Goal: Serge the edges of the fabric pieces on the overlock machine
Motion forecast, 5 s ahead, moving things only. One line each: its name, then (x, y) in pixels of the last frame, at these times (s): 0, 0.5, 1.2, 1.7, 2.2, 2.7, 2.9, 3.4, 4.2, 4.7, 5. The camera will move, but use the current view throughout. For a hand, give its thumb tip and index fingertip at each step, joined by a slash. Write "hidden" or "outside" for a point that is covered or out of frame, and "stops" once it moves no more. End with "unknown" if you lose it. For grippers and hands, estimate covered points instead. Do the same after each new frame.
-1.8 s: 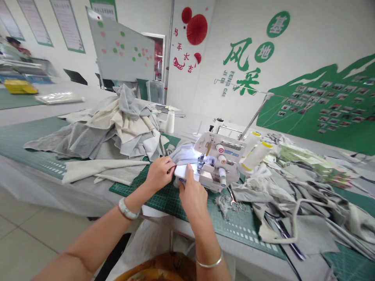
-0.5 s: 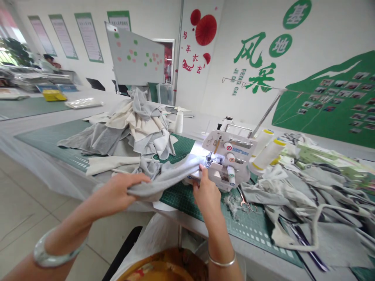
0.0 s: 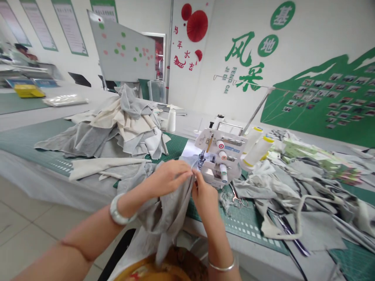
grey fabric piece: (164, 201) (168, 201) (170, 198) (170, 199) (170, 199) (170, 199) (170, 200) (171, 197) (166, 199) stops
left hand: (190, 172)/(193, 176) (195, 171)/(198, 169) (193, 171)/(199, 169) (194, 166)/(198, 165) (193, 167)/(198, 165) (193, 166)/(198, 164) (194, 163)/(197, 162) (197, 160)/(198, 157) (194, 162)/(198, 160) (191, 154)/(196, 153) (195, 161)/(197, 161)
right hand: (196, 183)/(192, 171) (204, 186)/(196, 178) (207, 189)/(198, 181) (208, 186)/(199, 179) (209, 186)/(200, 179) (207, 184)/(199, 179) (207, 181)/(200, 176) (202, 174)/(199, 172) (188, 177)/(184, 174) (183, 182)/(185, 173) (185, 183)/(186, 173)

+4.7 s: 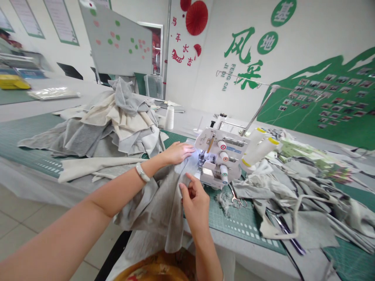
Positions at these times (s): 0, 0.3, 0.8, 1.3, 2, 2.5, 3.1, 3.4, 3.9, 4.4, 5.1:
grey fabric piece: (163, 199) (163, 201) (164, 198) (166, 198) (165, 199) (164, 201) (161, 197) (162, 199) (162, 197) (163, 195) (163, 191)
left hand: (191, 154)/(195, 152) (196, 162)/(197, 162) (183, 158)/(194, 158) (194, 169)/(197, 166) (194, 162)/(199, 158) (195, 166)/(197, 165) (193, 165)/(199, 160) (196, 166)/(199, 166) (192, 166)/(198, 163) (195, 167)/(197, 166) (193, 163)/(198, 161)
right hand: (184, 184)/(185, 174) (186, 185)/(187, 174) (196, 188)/(193, 183) (199, 186)/(196, 182) (193, 184)/(195, 175) (190, 185)/(191, 174) (189, 188)/(191, 176) (189, 187)/(190, 176) (191, 187)/(190, 177) (191, 186)/(191, 176) (194, 186)/(193, 178)

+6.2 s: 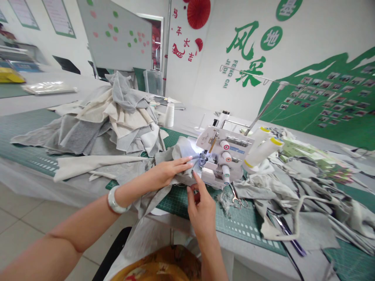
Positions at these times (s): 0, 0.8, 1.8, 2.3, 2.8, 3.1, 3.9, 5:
small metal scissors: (236, 197) (236, 197) (236, 197) (236, 197) (236, 197) (235, 193) (233, 186) (304, 211)
left hand: (173, 173)/(195, 165) (194, 167)/(198, 170) (217, 133)/(215, 133) (212, 132)/(211, 136) (196, 147)/(197, 141) (196, 160)/(196, 160) (191, 160)/(192, 162) (182, 162)/(189, 158)
right hand: (191, 188)/(193, 174) (193, 190)/(191, 180) (188, 185)/(188, 169) (189, 186)/(189, 169) (189, 190)/(189, 170) (241, 201)/(235, 195) (234, 192)/(233, 191) (322, 206)/(312, 211)

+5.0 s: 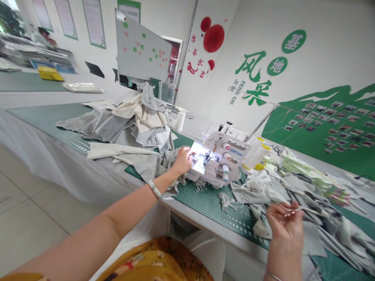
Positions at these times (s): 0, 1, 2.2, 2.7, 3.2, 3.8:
grey fabric piece: (167, 167) (168, 173) (158, 173) (162, 178) (158, 95) (146, 87)
small metal scissors: (291, 212) (221, 199) (201, 193) (250, 201) (247, 201) (246, 200)
left hand: (190, 157)/(196, 155) (183, 163)/(181, 166) (171, 183)/(173, 186) (166, 178)/(164, 178) (159, 78)/(151, 79) (189, 162)/(192, 156)
right hand: (302, 203)/(295, 208) (221, 202)/(221, 187) (191, 193)/(191, 187) (246, 204)/(250, 201) (247, 205)/(250, 203) (248, 205)/(249, 204)

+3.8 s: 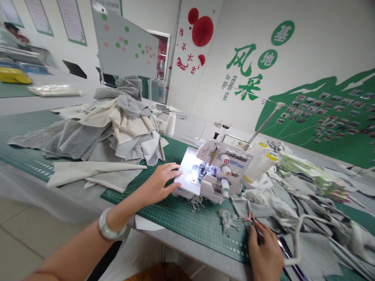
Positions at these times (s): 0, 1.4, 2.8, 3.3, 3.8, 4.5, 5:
off-white fabric piece: hidden (263, 195) hidden hidden (353, 225) hidden outside
left hand: (181, 183)/(184, 173) (186, 189)/(191, 180) (185, 189)/(191, 181) (187, 193)/(192, 179) (176, 193)/(181, 182) (229, 260)/(243, 231) (227, 272)/(219, 220)
right hand: (254, 227)/(255, 223) (266, 183)/(270, 182) unknown

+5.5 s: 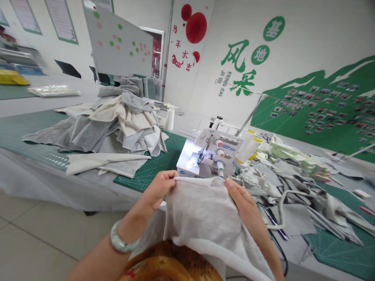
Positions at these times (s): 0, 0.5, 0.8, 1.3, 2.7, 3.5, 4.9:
off-white fabric piece: (205, 219) (187, 230) (189, 239) (209, 227) (177, 214) (161, 175) (168, 195)
left hand: (177, 185)/(174, 185) (203, 181)/(194, 201) (206, 200)/(198, 214) (157, 187)/(161, 189) (200, 181)/(187, 193) (152, 142)/(157, 138) (195, 174)/(199, 166)
right hand: (225, 180)/(219, 192) (206, 211)/(211, 188) (203, 207)/(200, 197) (261, 214)/(260, 212) (191, 191)/(192, 189) (204, 165)/(200, 166) (199, 168)/(197, 168)

